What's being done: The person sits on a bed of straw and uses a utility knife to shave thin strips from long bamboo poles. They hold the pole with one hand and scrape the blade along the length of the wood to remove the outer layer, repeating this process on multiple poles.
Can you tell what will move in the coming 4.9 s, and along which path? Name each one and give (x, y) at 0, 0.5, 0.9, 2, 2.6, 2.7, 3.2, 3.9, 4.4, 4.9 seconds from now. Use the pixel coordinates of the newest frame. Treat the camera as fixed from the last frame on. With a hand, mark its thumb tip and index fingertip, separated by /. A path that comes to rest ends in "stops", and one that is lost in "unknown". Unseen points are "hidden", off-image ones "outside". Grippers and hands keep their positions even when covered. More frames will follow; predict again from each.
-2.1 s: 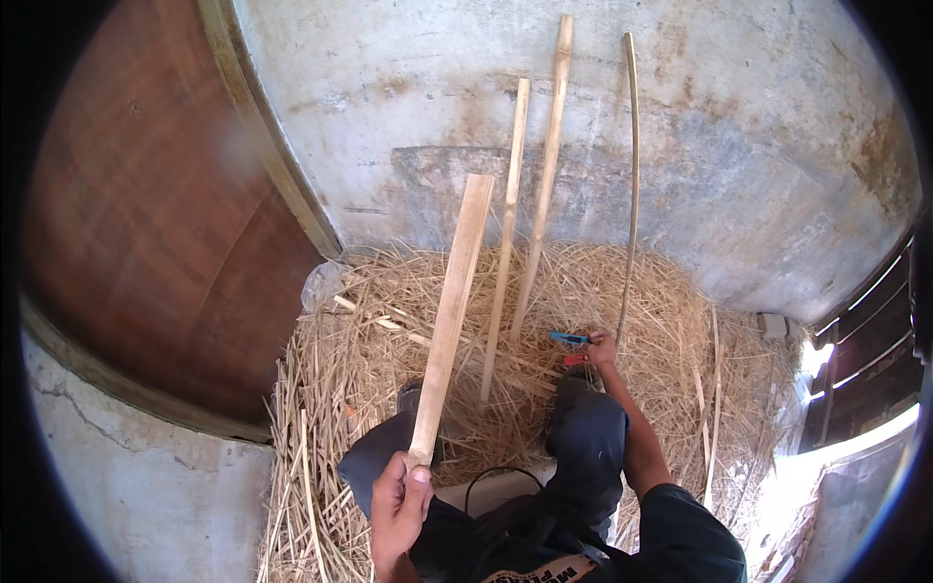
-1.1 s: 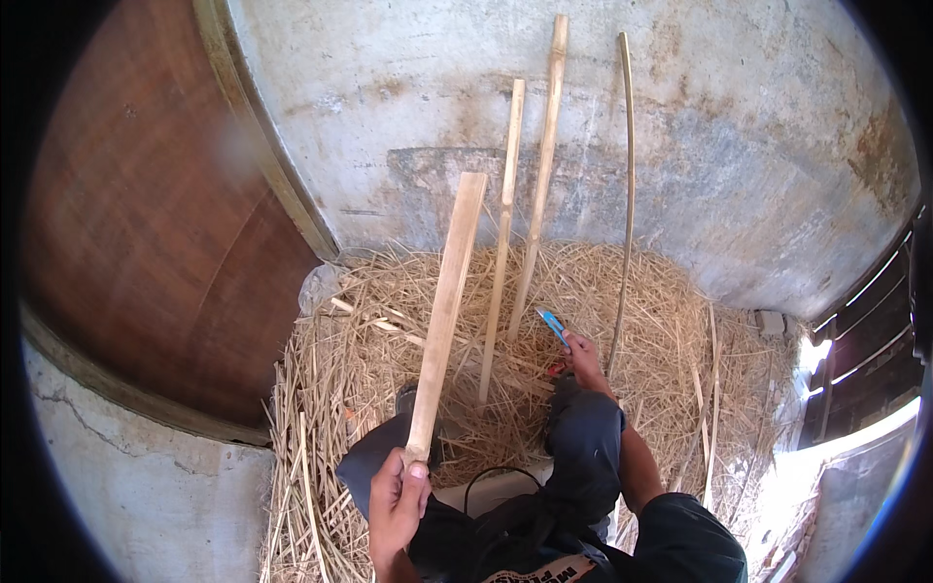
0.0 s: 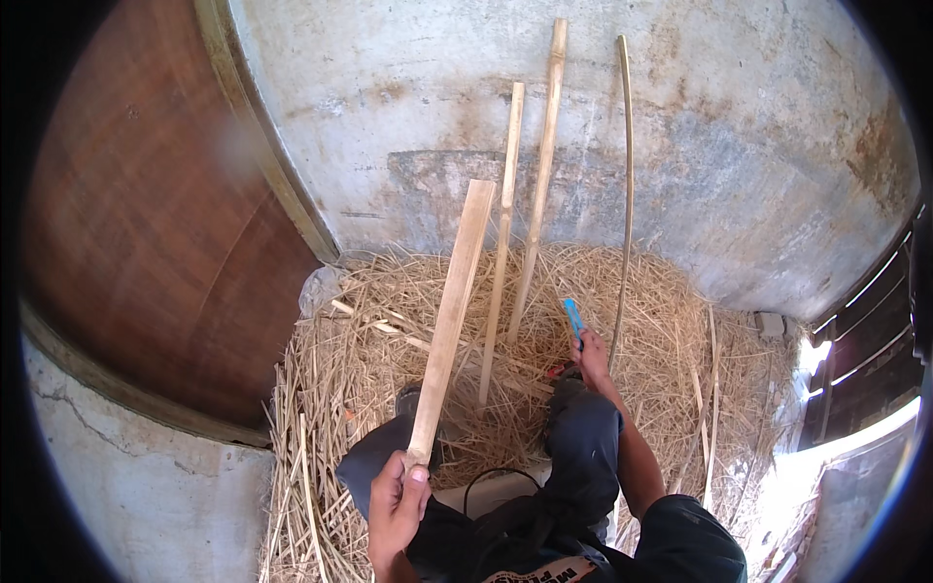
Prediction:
wide flat bamboo strip: (449, 316) (449, 317) (449, 318) (453, 318) (465, 307) (454, 309) (463, 312) stops
blue utility knife: (574, 319) (563, 329) (565, 333) (535, 380) stops
red utility knife: (555, 370) (555, 370) (555, 370) (555, 370) (558, 351) (559, 348) (611, 352) (600, 381) (574, 382) (568, 389)
right hand: (580, 330)/(571, 322) (570, 337)/(566, 326) (570, 343)/(564, 329) (561, 369)/(560, 361) (573, 359)/(576, 344) (576, 354)/(579, 347) (635, 358)/(630, 346) (610, 357)/(605, 359) (585, 361)/(583, 342) (582, 374)/(606, 309)

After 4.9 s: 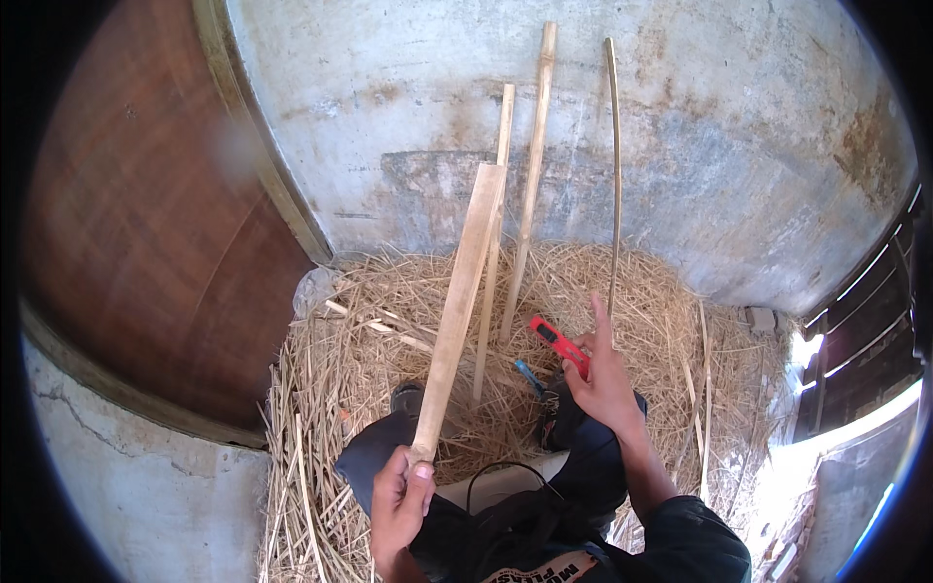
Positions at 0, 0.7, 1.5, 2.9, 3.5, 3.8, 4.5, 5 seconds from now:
wide flat bamboo strip: (459, 305) (458, 307) (465, 309) (466, 316) (512, 303) (531, 292) (533, 293) (526, 300)
red utility knife: (561, 345) (574, 333) (584, 337) (585, 297) (578, 370) (541, 431) (522, 429) (517, 429)
left hand: (424, 461)/(430, 470) (423, 463)/(427, 474) (427, 462)/(431, 474) (422, 469)/(428, 478) (458, 454)/(453, 460) (480, 454)/(466, 451) stops
right hand: (575, 363)/(597, 299) (584, 341)/(566, 334) (591, 334)/(567, 348) (594, 319)/(602, 266) (574, 368)/(556, 359) (530, 438)/(524, 404) (516, 443)/(515, 404) (512, 440)/(511, 403)

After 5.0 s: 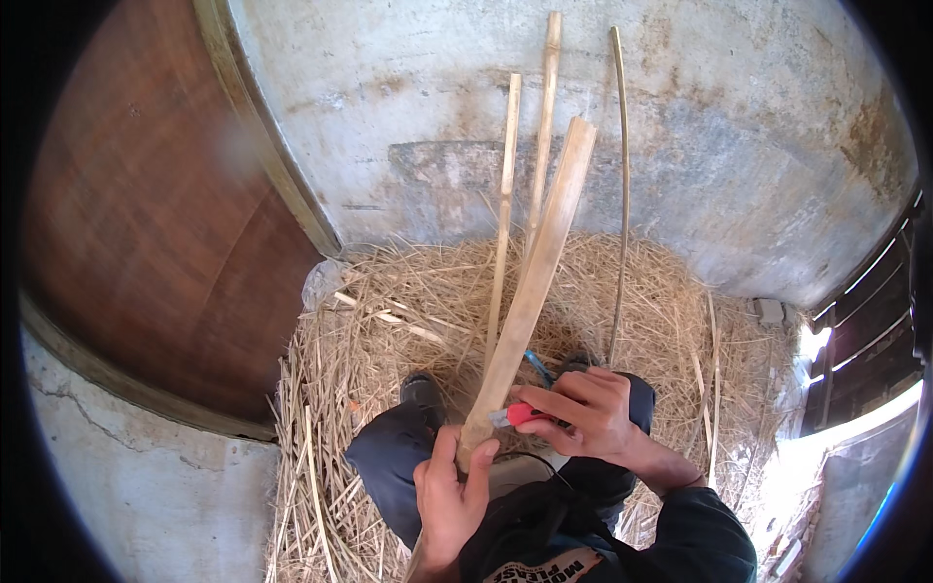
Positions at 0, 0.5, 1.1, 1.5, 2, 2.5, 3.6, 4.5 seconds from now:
wide flat bamboo strip: (535, 287) (524, 297) (515, 302) (536, 351) (516, 393) (501, 301) (533, 274) (538, 348)
red utility knife: (526, 415) (521, 417) (516, 417) (600, 314) (657, 214) (615, 273) (520, 418) (606, 289)
left hand: (491, 441)/(475, 439) (486, 448)/(470, 443) (481, 452)/(466, 449) (493, 481)/(486, 475) (469, 503)/(467, 497) (459, 447)/(457, 460) (495, 440)/(471, 437) (485, 482)/(467, 478)
right hand: (521, 428)/(520, 390) (515, 428)/(515, 392) (511, 424)/(510, 392) (578, 318)/(590, 294) (639, 212)/(643, 208) (602, 285)/(605, 270) (514, 434)/(516, 398) (584, 292)/(591, 268)

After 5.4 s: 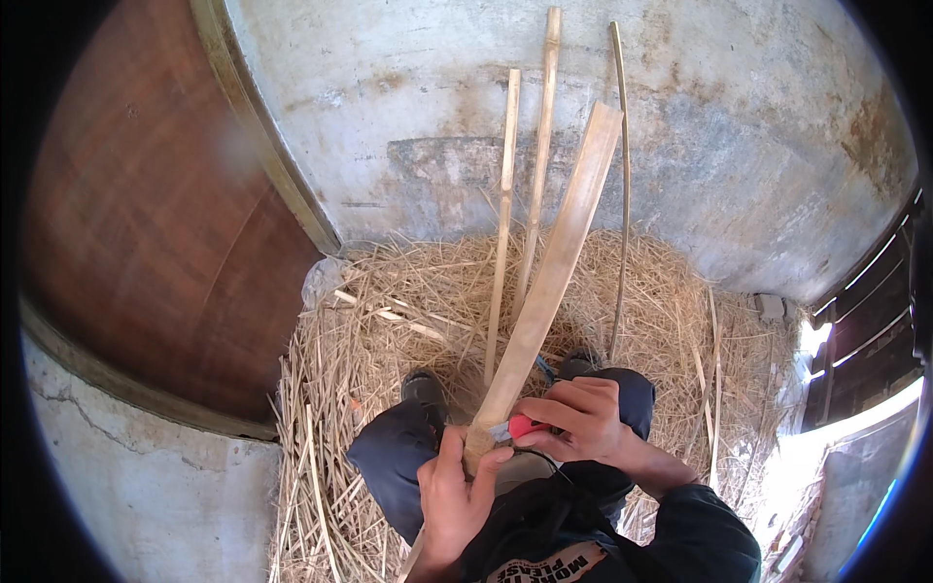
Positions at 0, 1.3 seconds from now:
wide flat bamboo strip: (551, 278) (535, 295)

